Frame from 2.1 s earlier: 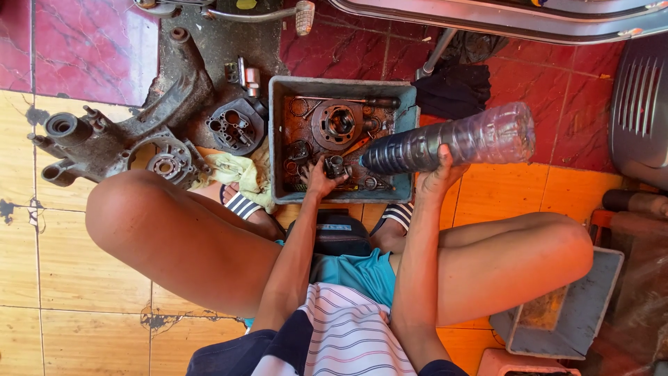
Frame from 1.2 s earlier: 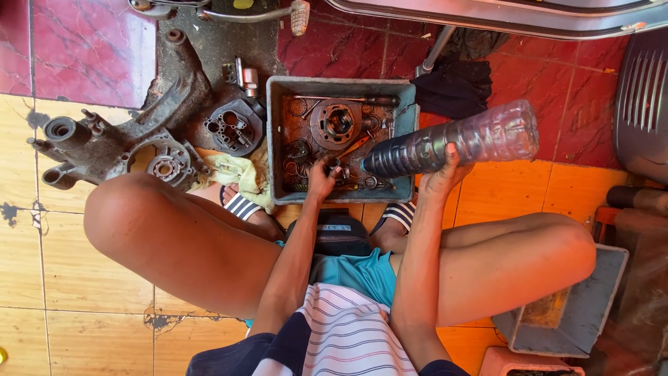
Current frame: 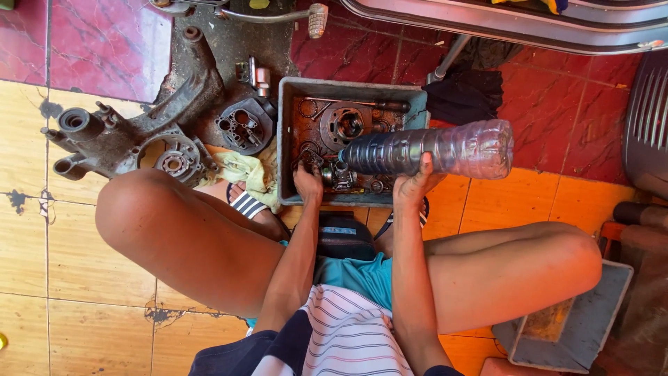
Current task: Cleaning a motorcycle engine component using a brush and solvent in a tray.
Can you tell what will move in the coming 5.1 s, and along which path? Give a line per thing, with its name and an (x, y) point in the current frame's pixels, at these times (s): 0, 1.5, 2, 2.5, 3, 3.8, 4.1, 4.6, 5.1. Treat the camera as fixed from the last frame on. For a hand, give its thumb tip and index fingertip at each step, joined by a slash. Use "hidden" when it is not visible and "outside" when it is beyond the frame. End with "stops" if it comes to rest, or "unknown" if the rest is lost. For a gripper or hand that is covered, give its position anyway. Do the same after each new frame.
plastic solvent bottle with straw nozzle: (428, 151) (454, 161) (450, 164) (434, 167) (417, 166) (448, 173) (457, 177) (474, 177) (471, 177)
left hand: (315, 167)/(302, 161) (348, 162)/(344, 166) (340, 156)/(338, 153) (338, 148)/(336, 142) (356, 133)/(357, 126) (500, 170)/(502, 168) (528, 195)/(533, 181) (536, 208)/(545, 188) (329, 156)/(324, 153)
right hand: (429, 144)/(454, 148) (478, 155)/(476, 155) (475, 158)/(473, 155) (469, 167)/(456, 157) (465, 167)/(441, 160) (453, 173)/(445, 167) (461, 172)/(455, 173) (449, 174)/(443, 175) (359, 159)/(358, 157)

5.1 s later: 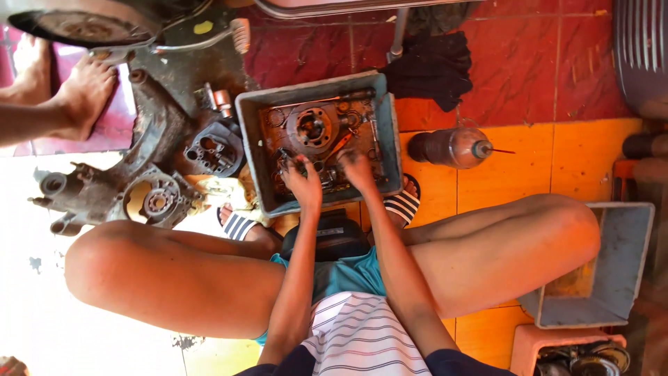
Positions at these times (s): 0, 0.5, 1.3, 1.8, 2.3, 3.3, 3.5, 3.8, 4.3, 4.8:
metal carburetor body: (328, 175) (323, 177) (315, 173) (315, 176) (297, 180) (286, 185) (285, 183) (285, 179) (282, 180) (267, 183)
carburetor float bowl: (286, 160) (286, 160) (286, 160) (286, 160) (286, 160) (291, 156) (285, 154) (282, 150) (275, 151) (270, 140)
left hand: (304, 160)/(299, 158) (311, 181)/(304, 176) (327, 171)/(303, 171) (327, 172)/(310, 177) (311, 182)/(285, 185) (309, 184)/(283, 188) (309, 183)/(284, 186) (308, 180)/(283, 184) (302, 177)/(290, 184) (289, 175)/(279, 180)
right hand: (338, 156)/(338, 154) (336, 188)/(337, 164) (338, 172)/(339, 158) (335, 172)/(341, 161) (314, 175)/(318, 166) (300, 159)/(281, 152) (298, 159)/(277, 150) (298, 158)/(275, 145) (290, 157)/(268, 133) (271, 163)/(266, 113)

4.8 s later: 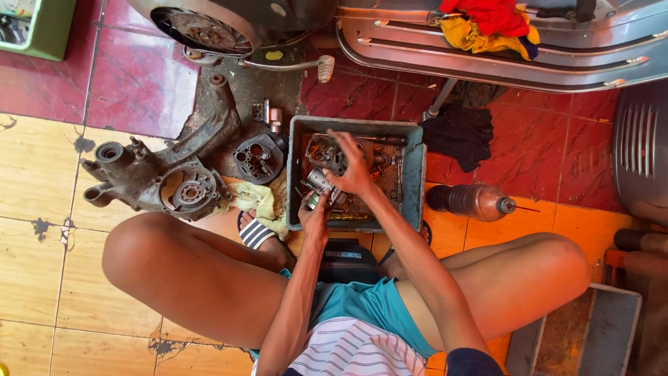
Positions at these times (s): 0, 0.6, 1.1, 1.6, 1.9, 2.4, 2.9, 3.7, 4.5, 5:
metal carburetor body: (320, 189) (339, 131) (356, 124) (366, 134) (361, 133) (358, 133) (358, 132) (364, 139) (369, 145) (371, 154)
carburetor float bowl: (326, 154) (423, 130) (425, 144) (419, 149) (414, 162) (409, 155) (404, 156) (402, 157) (420, 153) (417, 157)
left hand: (330, 189)/(314, 193) (348, 144)/(318, 140) (366, 132)/(334, 130) (378, 143)/(340, 140) (375, 140)/(333, 140) (369, 142)/(332, 141) (369, 140)/(331, 139) (381, 145)/(335, 135) (382, 157)/(340, 139) (382, 169)/(340, 148)
right hand: (322, 173)/(326, 130) (439, 147)/(428, 107) (428, 161)/(427, 133) (413, 161)/(421, 135) (439, 149)/(419, 130) (397, 176)/(413, 140) (399, 175)/(410, 143) (407, 171)/(410, 153) (418, 161)/(421, 140) (419, 165)/(414, 146)

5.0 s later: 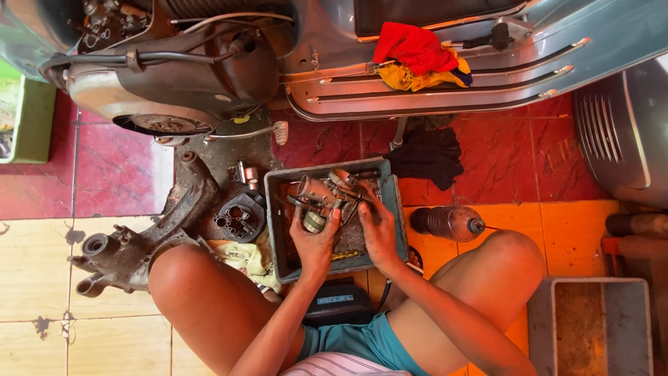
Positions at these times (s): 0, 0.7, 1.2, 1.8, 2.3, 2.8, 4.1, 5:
left hand: (337, 211)/(299, 197) (330, 214)/(303, 190) (343, 204)/(316, 180) (334, 200)/(316, 196) (338, 205)/(319, 199) (341, 208)/(319, 201) (342, 209)/(313, 194) (337, 203)/(315, 191)
right hand: (362, 204)/(361, 184) (353, 196)/(354, 184) (338, 203)/(355, 180) (353, 208)/(356, 179) (353, 210)/(355, 181) (353, 209)/(354, 180) (348, 208)/(353, 178) (334, 218)/(346, 186)

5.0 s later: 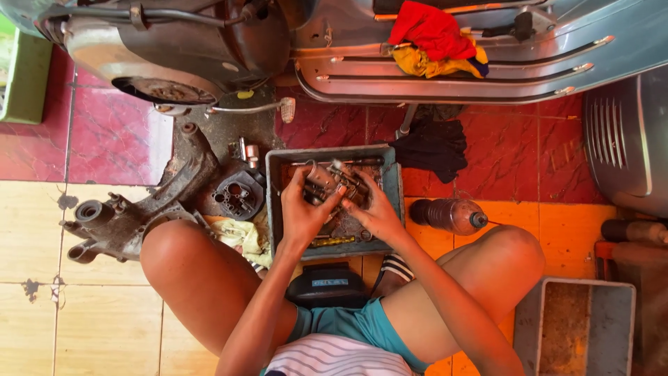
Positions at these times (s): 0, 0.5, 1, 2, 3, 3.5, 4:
metal carburetor body: (328, 184) (325, 178) (317, 173) (317, 221) (318, 225) (324, 231) (324, 231)
carburetor float bowl: (357, 190) (353, 184) (357, 186) (373, 178) (337, 189) (334, 195) (329, 201)
left hand: (346, 188)/(325, 175) (342, 181)/(321, 164) (333, 172)/(308, 157) (324, 221)/(309, 210) (327, 220)/(304, 212) (340, 207)/(319, 178) (333, 217)/(331, 181)
right hand: (341, 204)/(355, 173) (326, 201)/(342, 171) (348, 198)/(353, 171) (352, 176)/(363, 167) (325, 205)/(334, 198) (325, 204)/(330, 197) (336, 206)/(333, 202)

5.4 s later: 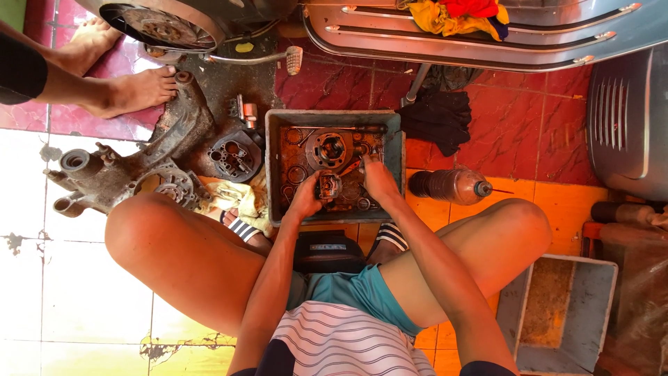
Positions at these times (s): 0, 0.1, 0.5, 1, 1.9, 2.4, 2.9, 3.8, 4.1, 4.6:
metal carburetor body: hidden hidden hidden hidden (321, 195) (320, 193) (320, 192) (325, 181) (339, 142) (346, 139)
carburetor float bowl: (329, 187) (329, 187) (327, 188) (328, 189) (343, 183) (343, 185) (345, 185) (375, 173) (380, 154) (386, 155)
left hand: (333, 203)/(322, 171) (336, 204)/(325, 170) (331, 202)/(325, 172) (329, 202)/(324, 172) (324, 214)/(306, 180) (313, 202)/(306, 175) (315, 209)/(309, 180) (330, 204)/(314, 166) (340, 166)/(326, 112) (349, 161)/(329, 106)
right hand: (368, 176)/(366, 159) (364, 179)/(360, 163) (358, 192)/(355, 177) (340, 206)/(338, 178) (337, 196)/(351, 170) (341, 199)/(350, 176) (341, 199)/(356, 173) (371, 190)/(377, 158) (364, 183)/(375, 132) (353, 180)/(369, 131)

